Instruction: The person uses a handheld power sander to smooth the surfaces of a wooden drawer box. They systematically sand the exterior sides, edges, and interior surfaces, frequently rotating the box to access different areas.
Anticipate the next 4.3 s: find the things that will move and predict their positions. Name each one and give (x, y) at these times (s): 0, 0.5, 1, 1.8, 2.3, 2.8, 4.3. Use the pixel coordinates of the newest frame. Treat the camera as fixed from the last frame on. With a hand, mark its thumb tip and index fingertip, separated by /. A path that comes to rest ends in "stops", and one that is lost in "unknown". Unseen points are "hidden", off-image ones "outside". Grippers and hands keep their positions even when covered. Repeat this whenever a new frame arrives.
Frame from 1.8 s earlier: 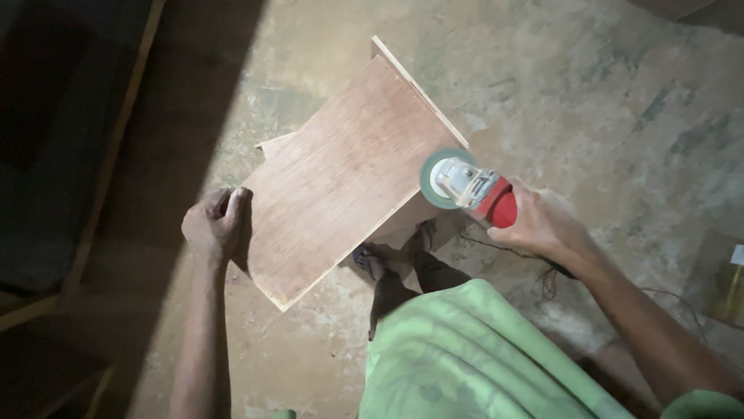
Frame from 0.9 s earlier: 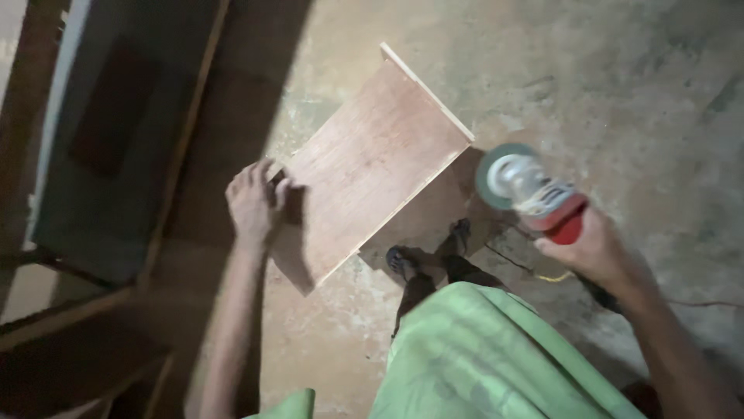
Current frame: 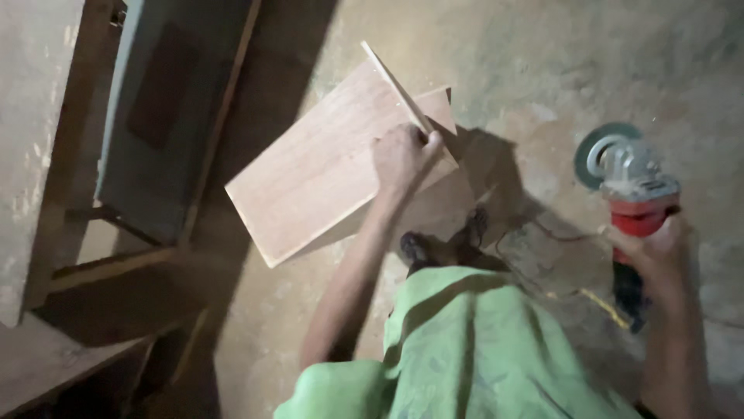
red handheld power sander: (637, 200) (645, 192) (709, 252) (660, 241) (458, 238) (401, 285) (394, 284)
plywood drawer box: (337, 165) (342, 156) (390, 158) (372, 159) (413, 175) (393, 192) (393, 190)
left hand: (433, 133)/(418, 142) (398, 164)/(396, 170) (515, 143)/(518, 133) (423, 159)/(423, 141) (351, 245)/(329, 231) (352, 244)/(324, 229) (348, 245)/(322, 230)
right hand: (603, 225)/(629, 204) (615, 225)/(641, 201) (665, 272)/(694, 248) (629, 268)/(653, 246) (468, 266)/(476, 237) (419, 301)/(412, 275) (409, 300)/(407, 277)

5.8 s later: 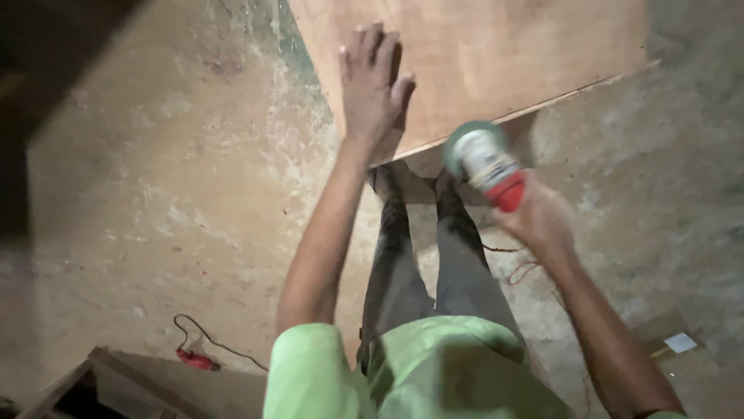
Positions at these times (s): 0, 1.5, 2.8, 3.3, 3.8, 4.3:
red handheld power sander: (493, 170) (526, 160) (633, 118) (604, 129) (700, 107) (654, 143)
plywood drawer box: (482, 52) (477, 21) outside outside outside (479, 37)
left hand: (405, 76)/(387, 34) (416, 59)/(395, 22) (450, 54)/(439, 14) (513, 30)/outside (511, 32)/outside (488, 162)/(478, 121)
right hand: (494, 209)/(519, 178) (531, 195)/(558, 163) (607, 154)/(650, 130) (608, 165)/(635, 139) (681, 145)/(717, 125) (629, 181)/(672, 157)

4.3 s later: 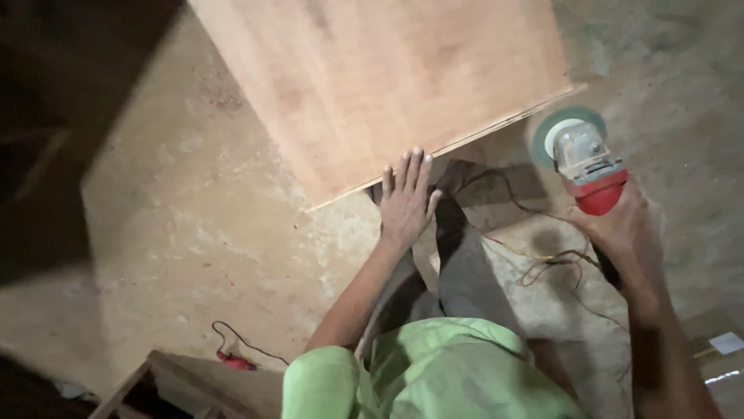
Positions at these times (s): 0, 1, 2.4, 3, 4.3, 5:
red handheld power sander: (588, 168) (366, 217) (641, 271) (684, 260) (736, 268) (716, 272)
plywood drawer box: (389, 70) (389, 70) (396, 25) (323, 52) (388, 118) (380, 64)
left hand: (439, 187)/(424, 151) (306, 261)/(282, 238) (557, 86)/(551, 74) (223, 237)/(250, 227) (132, 117)/(169, 110) (268, 196)/(260, 171)
right hand: (564, 206)/(608, 180) (387, 245)/(392, 214) (611, 289)/(640, 283) (637, 280)/(663, 278) (666, 285)/(707, 282) (661, 279)/(684, 282)

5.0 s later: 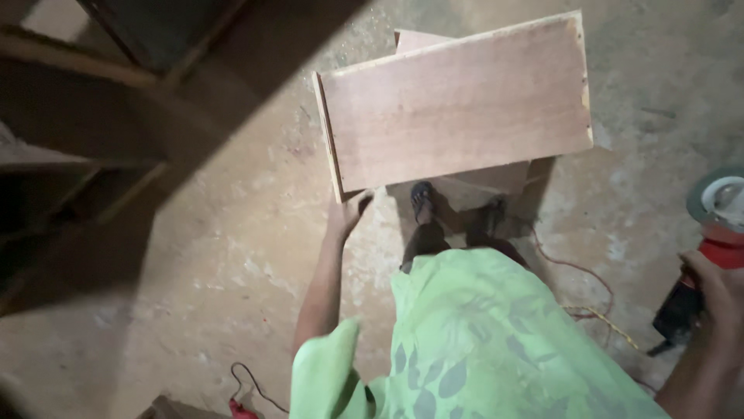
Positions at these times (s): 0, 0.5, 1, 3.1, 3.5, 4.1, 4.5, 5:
red handheld power sander: (721, 242) (730, 249) (718, 263) (476, 205) (488, 205) (499, 200) (542, 179) (522, 185)
plywood drawer box: (453, 107) (450, 80) (458, 89) hidden (488, 135) (483, 132) (458, 129) (439, 122)
left hand: (360, 196)/(356, 177) (374, 155)/(372, 144) (391, 143)/(394, 152) unknown
right hand: (680, 254)/(699, 255) (681, 269)/(712, 261) (676, 279)/(705, 278) (487, 224)/(494, 197) (493, 226)/(506, 201) (506, 219)/(518, 197) (540, 202)/(557, 182) (529, 203)/(542, 183)

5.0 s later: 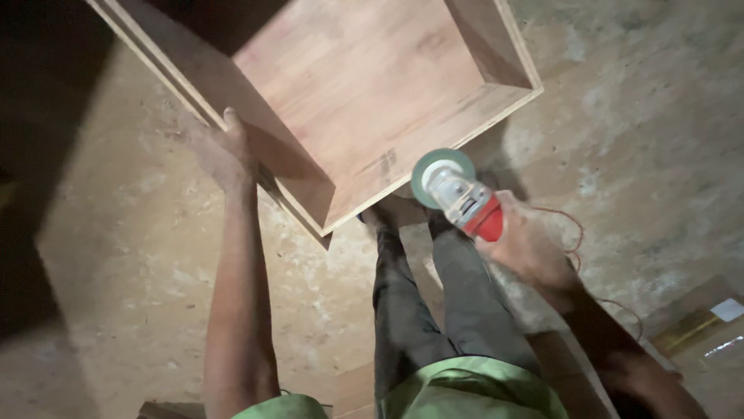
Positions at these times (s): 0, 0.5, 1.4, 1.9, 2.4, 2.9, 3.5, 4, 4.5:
red handheld power sander: (465, 203) (544, 158) (502, 207) (392, 245) (382, 244) (396, 238) (493, 175) (600, 128) (523, 165)
plywood drawer box: (343, 87) (308, 60) (370, 99) (376, 111) (383, 125) (383, 123) (326, 63) (294, 38) (293, 39)
right hand: (477, 233)/(493, 198) (543, 198)/(572, 167) (492, 243)/(524, 208) (388, 262)/(407, 237) (382, 258)/(395, 234) (392, 252)/(408, 227) (485, 196)/(514, 166) (577, 158)/(619, 130) (541, 203)/(563, 157)

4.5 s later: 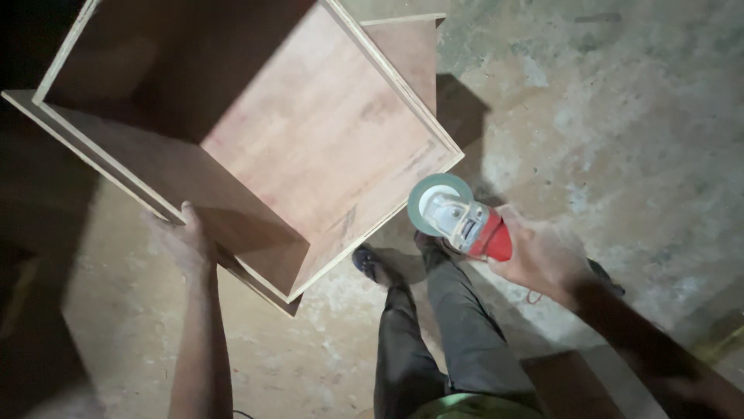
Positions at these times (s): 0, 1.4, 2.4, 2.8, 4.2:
red handheld power sander: (467, 223) (572, 205) (490, 267) (345, 305) (375, 244)
plywood drawer box: (250, 128) (255, 128) (280, 166) (293, 189) (286, 149)
left hand: (188, 205)/(155, 199) (206, 201)/(153, 194) (245, 257)/(256, 251) (240, 241)/(238, 243) (235, 256)/(235, 250)
right hand: (487, 260)/(504, 213) (568, 252)/(602, 207) (485, 310)/(513, 273) (366, 333)/(362, 292) (393, 272)/(397, 234)

